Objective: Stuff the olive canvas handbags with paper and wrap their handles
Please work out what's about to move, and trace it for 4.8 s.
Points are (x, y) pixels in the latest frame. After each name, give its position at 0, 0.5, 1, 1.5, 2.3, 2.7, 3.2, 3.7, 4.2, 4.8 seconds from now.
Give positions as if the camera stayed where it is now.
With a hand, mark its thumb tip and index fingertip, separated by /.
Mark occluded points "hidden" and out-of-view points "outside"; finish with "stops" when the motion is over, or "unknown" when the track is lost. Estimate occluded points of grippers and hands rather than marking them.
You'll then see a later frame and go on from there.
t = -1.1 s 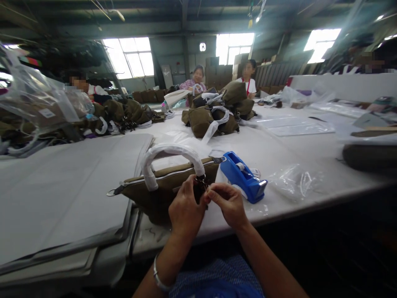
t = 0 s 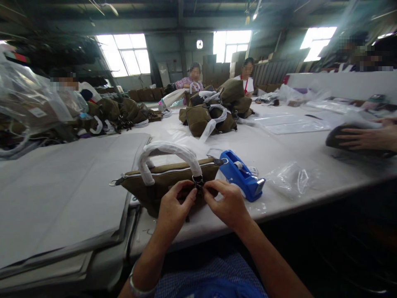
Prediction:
left hand: (198, 191)/(195, 186) (196, 194)/(197, 187) (194, 184)/(197, 181) (183, 187)/(183, 188) (205, 192)/(210, 185) (206, 194)/(205, 183) (204, 195)/(206, 188) (189, 195)/(190, 189) (198, 201)/(192, 196) (191, 199)/(193, 190)
right hand: (207, 190)/(203, 191) (202, 188)/(197, 185) (200, 191)/(198, 185) (220, 189)/(216, 186) (215, 190)/(212, 188) (211, 193)/(211, 190) (210, 195)/(208, 196) (217, 192)/(216, 188) (204, 200)/(205, 195) (204, 202)/(205, 193)

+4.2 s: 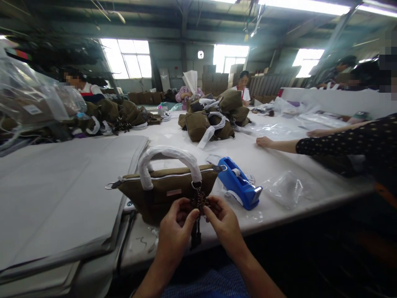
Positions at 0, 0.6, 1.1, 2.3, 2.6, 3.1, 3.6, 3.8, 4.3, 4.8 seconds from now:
leopard-print flower charm with tassel: (198, 203) (194, 200) (186, 196) (187, 201) (191, 201) (189, 201) (195, 205) (197, 207) stops
white tissue paper sheet: hidden hidden hidden (266, 203) (219, 239) (226, 253) (202, 219) (202, 219) (200, 219) (204, 228)
left hand: (198, 208)/(191, 203) (191, 205)/(192, 196) (196, 203)/(199, 208) (195, 205)/(199, 207) (194, 205)/(197, 206) (191, 205)/(190, 206) (199, 210)/(203, 220) (203, 209)/(206, 218) (178, 207)/(187, 207) (199, 206)/(198, 199)
right hand: (203, 208)/(204, 201) (204, 209)/(205, 199) (221, 177)/(217, 178) (286, 172)/(276, 186) (225, 218)/(222, 212) (228, 222)/(223, 218) (205, 193)/(198, 200) (200, 196)/(197, 197) (199, 198)/(195, 190) (223, 189)/(212, 192)

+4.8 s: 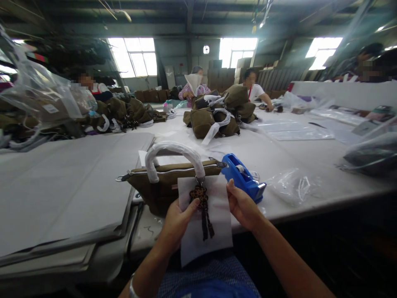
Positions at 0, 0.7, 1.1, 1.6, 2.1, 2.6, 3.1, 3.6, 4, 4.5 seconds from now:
white tissue paper sheet: (205, 219) (197, 215) (194, 214) (195, 209) (195, 209) (189, 220) (190, 215) (191, 214) (191, 219) (189, 217)
left hand: (201, 199)/(200, 193) (197, 199)/(199, 199) (189, 198)/(190, 185) (190, 196)/(192, 191) (188, 205)/(195, 195) (191, 199)/(193, 189) (195, 197)/(196, 191) (196, 197)/(191, 195) (197, 201)/(193, 194) (197, 200)/(191, 194)
right hand: (224, 183)/(215, 186) (202, 196)/(201, 198) (196, 193)/(201, 204) (195, 193)/(201, 205) (195, 192)/(201, 202) (196, 192)/(200, 202) (192, 213)/(200, 194) (200, 195)/(197, 200) (195, 190)/(197, 200) (253, 174)/(253, 182)

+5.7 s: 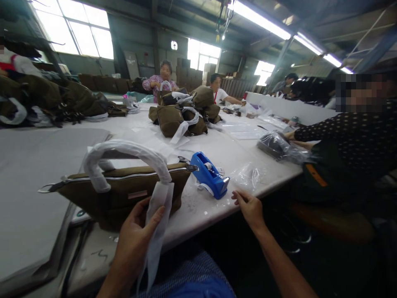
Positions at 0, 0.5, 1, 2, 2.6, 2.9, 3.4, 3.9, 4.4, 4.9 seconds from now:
white tissue paper sheet: (156, 228) (157, 229) (156, 226) (155, 235) (155, 239) (160, 232) (164, 222) (159, 234) (159, 232) (157, 227)
left hand: (165, 205)/(157, 199) (165, 207)/(157, 199) (164, 207)/(158, 199) (163, 208)/(158, 200) (164, 208)/(161, 200) (166, 208)/(161, 201) (169, 206)/(159, 199) (152, 228)/(162, 225) (163, 235)/(162, 227) (158, 238)/(156, 229)
right hand: (234, 191)/(232, 194) (201, 208)/(199, 211) (163, 191)/(170, 201) (173, 192)/(177, 194) (176, 201)/(171, 195) (161, 253)/(165, 234) (158, 269)/(160, 259) (158, 260)/(158, 258) (162, 233)/(164, 234) (216, 175)/(216, 174)

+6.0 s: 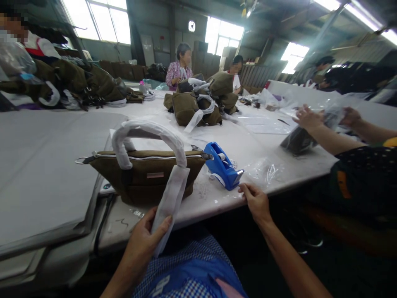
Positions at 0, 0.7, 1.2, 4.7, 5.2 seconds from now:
white tissue paper sheet: (171, 207) (164, 211) (164, 212) (163, 223) (163, 223)
right hand: (239, 183)/(238, 188) (173, 210)/(175, 219) (184, 206)/(190, 220) (224, 157)/(222, 153) (232, 148)/(233, 146)

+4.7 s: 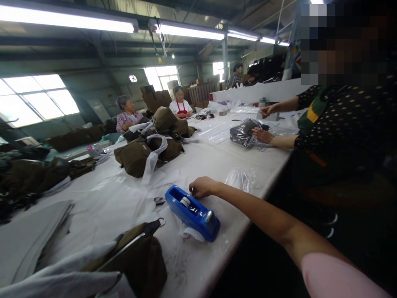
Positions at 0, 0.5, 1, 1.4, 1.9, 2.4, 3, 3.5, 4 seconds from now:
olive canvas handbag: (121, 273) (121, 273) (121, 273) (121, 273) (121, 273) (139, 268) stops
brown paper hang tag with string: (193, 190) (199, 193) (188, 226) hidden hidden hidden outside hidden hidden
right hand: (195, 198)/(192, 193) (197, 183)/(199, 180) (169, 213)/(168, 213) outside outside outside outside outside outside

